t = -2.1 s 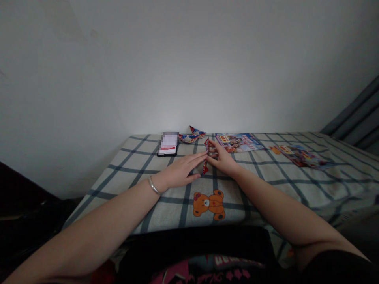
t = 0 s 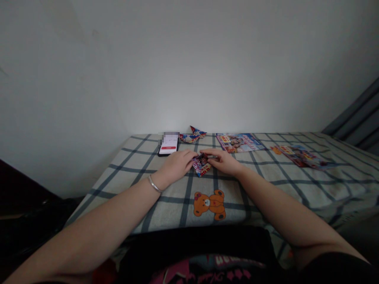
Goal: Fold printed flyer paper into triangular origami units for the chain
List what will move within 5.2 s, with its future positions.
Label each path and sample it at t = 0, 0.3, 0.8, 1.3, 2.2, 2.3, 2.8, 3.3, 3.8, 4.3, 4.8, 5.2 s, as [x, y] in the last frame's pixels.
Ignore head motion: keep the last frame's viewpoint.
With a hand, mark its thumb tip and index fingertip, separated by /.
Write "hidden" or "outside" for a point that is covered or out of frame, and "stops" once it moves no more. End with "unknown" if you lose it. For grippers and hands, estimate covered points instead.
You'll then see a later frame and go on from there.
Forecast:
left hand: [192, 162]/[197, 157] [191, 162]/[195, 159] [192, 162]/[197, 158] [191, 161]/[194, 158] [191, 161]/[197, 158] [191, 161]/[196, 158] [190, 162]/[194, 160] [188, 164]/[195, 161] [196, 168]/[201, 161] [198, 168]/[202, 162] [202, 169]/[202, 160] [202, 165]/[201, 157]
right hand: [208, 161]/[199, 153] [208, 161]/[199, 156] [210, 160]/[200, 155] [210, 161]/[200, 159] [212, 160]/[211, 158] [212, 160]/[210, 158] [213, 159]/[210, 158] [210, 162]/[204, 162] [211, 161]/[205, 162] [212, 162]/[205, 165] [209, 163]/[203, 163] [209, 163]/[207, 163]

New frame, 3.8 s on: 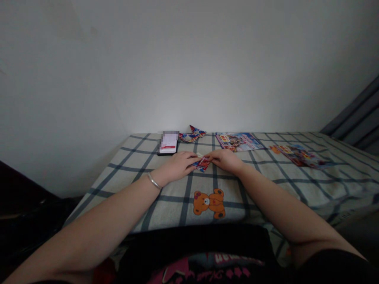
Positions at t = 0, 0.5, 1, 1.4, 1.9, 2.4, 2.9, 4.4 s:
left hand: [195, 167]/[201, 160] [197, 167]/[202, 161] [201, 168]/[202, 160] [202, 165]/[201, 156] [203, 166]/[202, 155] [204, 166]/[201, 155] [204, 166]/[200, 158] [191, 163]/[192, 163]
right hand: [211, 160]/[205, 162] [212, 162]/[204, 165] [209, 163]/[202, 163] [208, 162]/[206, 162] [208, 162]/[212, 162] [206, 164]/[211, 161] [205, 164]/[212, 161] [203, 168]/[204, 159]

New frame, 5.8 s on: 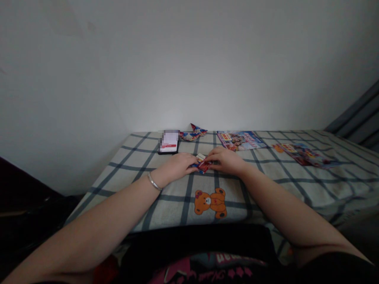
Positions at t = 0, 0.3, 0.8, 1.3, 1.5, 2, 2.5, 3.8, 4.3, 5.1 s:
left hand: [198, 170]/[199, 165] [197, 167]/[198, 165] [195, 162]/[191, 165] [195, 162]/[191, 165] [195, 161]/[191, 164] [196, 162]/[197, 159] [200, 160]/[204, 155] [201, 164]/[204, 158] [201, 172]/[207, 167] [197, 171]/[205, 169]
right hand: [208, 167]/[204, 162] [208, 164]/[204, 163] [212, 160]/[212, 160] [212, 159]/[212, 160] [211, 158]/[212, 159] [208, 157]/[208, 158] [207, 159]/[207, 158] [210, 160]/[208, 161] [214, 160]/[212, 161] [217, 160]/[213, 161]

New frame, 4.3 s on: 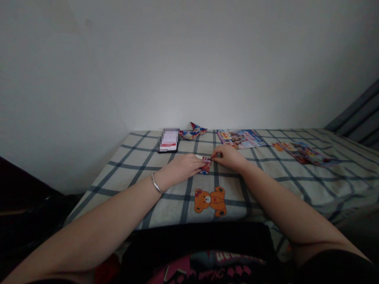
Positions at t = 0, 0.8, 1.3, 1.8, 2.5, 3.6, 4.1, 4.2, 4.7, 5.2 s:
left hand: [201, 170]/[207, 165] [197, 170]/[204, 168] [195, 166]/[199, 165] [197, 169]/[196, 166] [198, 168]/[195, 169] [197, 163]/[199, 158] [198, 163]/[202, 160] stops
right hand: [214, 159]/[212, 160] [217, 158]/[212, 160] [211, 164]/[210, 165] [211, 164]/[209, 163] [212, 163]/[209, 165] [208, 158]/[207, 159] [207, 157]/[206, 157] [207, 157]/[206, 157] [207, 163]/[204, 159] [208, 165]/[203, 162]

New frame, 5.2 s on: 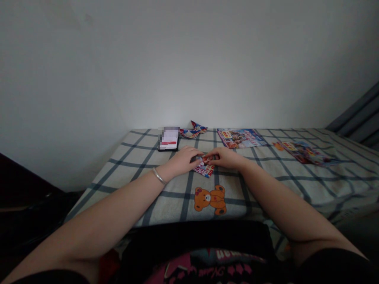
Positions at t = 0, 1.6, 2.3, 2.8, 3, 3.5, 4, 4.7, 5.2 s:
small folded colorful flyer paper: [205, 166] [202, 165] [201, 163] [202, 164] [203, 163] [200, 164] [198, 164] [203, 153] [206, 159]
left hand: [200, 161]/[203, 157] [194, 164]/[198, 167] unknown
right hand: [208, 164]/[204, 160] [208, 161]/[203, 164] [214, 161]/[211, 164] [214, 160]/[210, 162] [211, 160]/[209, 161] [208, 160]/[204, 161] [209, 159]/[207, 158] [211, 155]/[209, 155] [215, 159]/[209, 157]

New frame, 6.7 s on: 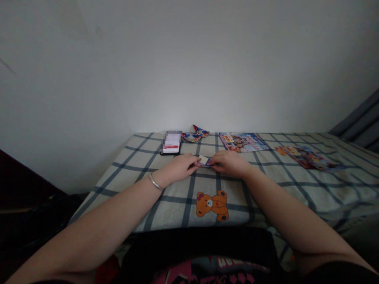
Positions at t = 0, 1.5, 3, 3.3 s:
left hand: [196, 168]/[198, 167] [200, 165]/[203, 162] [200, 166]/[208, 164] [199, 166]/[206, 163]
right hand: [213, 167]/[209, 167] [209, 160]/[209, 160] [218, 163]/[216, 164] [219, 164]/[217, 164]

